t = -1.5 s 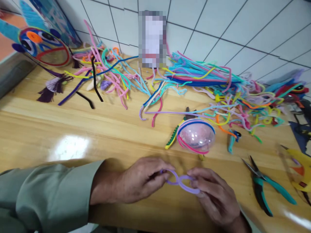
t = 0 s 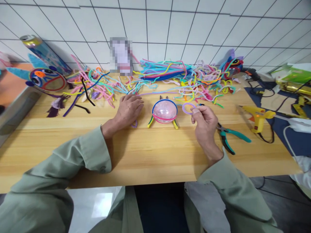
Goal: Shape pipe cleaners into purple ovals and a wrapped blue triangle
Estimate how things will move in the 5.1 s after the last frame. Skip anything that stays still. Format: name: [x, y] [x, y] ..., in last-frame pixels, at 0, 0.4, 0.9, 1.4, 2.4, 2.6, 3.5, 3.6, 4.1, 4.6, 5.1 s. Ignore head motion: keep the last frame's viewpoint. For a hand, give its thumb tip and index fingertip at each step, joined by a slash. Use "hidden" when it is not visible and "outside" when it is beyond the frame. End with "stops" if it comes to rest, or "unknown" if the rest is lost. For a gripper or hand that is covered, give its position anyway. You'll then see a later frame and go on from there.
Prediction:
purple pipe cleaner oval: [189, 109] [187, 108] [185, 109] [186, 108] [164, 127] [164, 131] [168, 136] [168, 136] [168, 137] stops
long lavender pipe cleaner: [156, 93] [160, 93] [159, 88] [154, 90] [150, 92] stops
left hand: [141, 104]/[143, 105] [151, 97]/[155, 96] [146, 94]/[151, 92] [131, 96]/[133, 97] [166, 135]/[160, 135] [165, 139]/[161, 139] [153, 139]/[155, 140] [154, 141]/[153, 144] [152, 142]/[156, 142] [146, 150]/[152, 149] [139, 163]/[146, 158]
right hand: [193, 107]/[192, 113] [189, 108]/[190, 113] [188, 109]/[189, 114] [188, 109]/[189, 114] [169, 132]/[166, 123] [169, 134]/[167, 128] [171, 137]/[170, 135] stops

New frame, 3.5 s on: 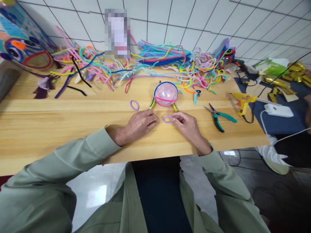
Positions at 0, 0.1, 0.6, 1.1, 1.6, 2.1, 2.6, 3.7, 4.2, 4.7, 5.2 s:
left hand: [155, 122]/[156, 122] [156, 123]/[154, 126] [154, 123]/[157, 124] [148, 131]/[153, 131] [142, 143]/[148, 139] [108, 175]/[101, 185] [118, 174]/[110, 185] [166, 139]/[164, 143] stops
right hand: [171, 119]/[170, 117] [171, 119]/[169, 118] [173, 118]/[171, 118] [173, 118]/[171, 117] [172, 118]/[171, 118] [177, 119]/[174, 117] [210, 146]/[210, 147] [185, 122]/[189, 110] [192, 116]/[195, 107] [196, 114]/[197, 108] [198, 116]/[194, 111]

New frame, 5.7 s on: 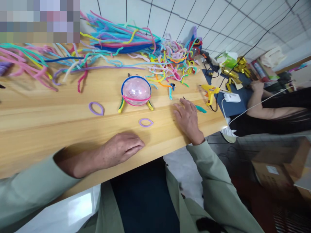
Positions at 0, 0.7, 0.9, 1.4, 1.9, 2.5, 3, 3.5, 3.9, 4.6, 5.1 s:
short light blue pipe cleaner piece: [171, 93] [171, 93] [171, 93] [171, 93] [177, 87] stops
right hand: [175, 110]/[173, 105] [184, 114]/[184, 117] [199, 144]/[199, 145] [177, 99]/[177, 102] [180, 86]/[178, 87] [188, 93]/[185, 95] [190, 89]/[188, 89] [219, 117]/[217, 122] [190, 95]/[190, 97] [189, 94]/[188, 96] [189, 94]/[187, 95]

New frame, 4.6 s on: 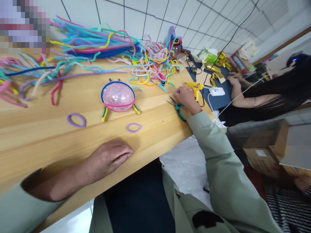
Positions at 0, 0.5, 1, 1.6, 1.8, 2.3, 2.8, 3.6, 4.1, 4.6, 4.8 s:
yellow hot glue gun: [196, 89] [196, 89] [196, 89] [196, 89] [196, 89] [196, 89] [196, 89] [196, 89] [195, 87] [200, 76] [197, 79]
right hand: [176, 93]/[175, 94] [176, 93]/[175, 94] [177, 90]/[175, 91] [191, 116]/[187, 116] [188, 115]/[185, 116] [198, 130]/[191, 131] [184, 130]/[183, 134] [200, 109]/[195, 108] [194, 96]/[196, 95] [198, 85]/[199, 86] [197, 87]/[198, 88]

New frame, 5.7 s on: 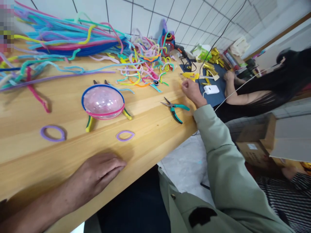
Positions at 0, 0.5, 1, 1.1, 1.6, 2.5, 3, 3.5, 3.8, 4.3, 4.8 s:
right hand: [185, 88]/[182, 86] [181, 88]/[179, 88] [179, 88]/[175, 89] stops

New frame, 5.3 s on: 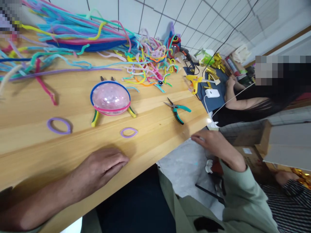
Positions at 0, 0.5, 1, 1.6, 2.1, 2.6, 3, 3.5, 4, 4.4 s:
right hand: [192, 136]/[189, 139] [174, 83]/[172, 82] [169, 83]/[167, 84] [176, 88]/[175, 86] [190, 141]/[191, 145] [181, 125]/[178, 125] [186, 144]/[182, 138] [188, 136]/[186, 142] [190, 131]/[187, 133] [187, 129]/[185, 132]

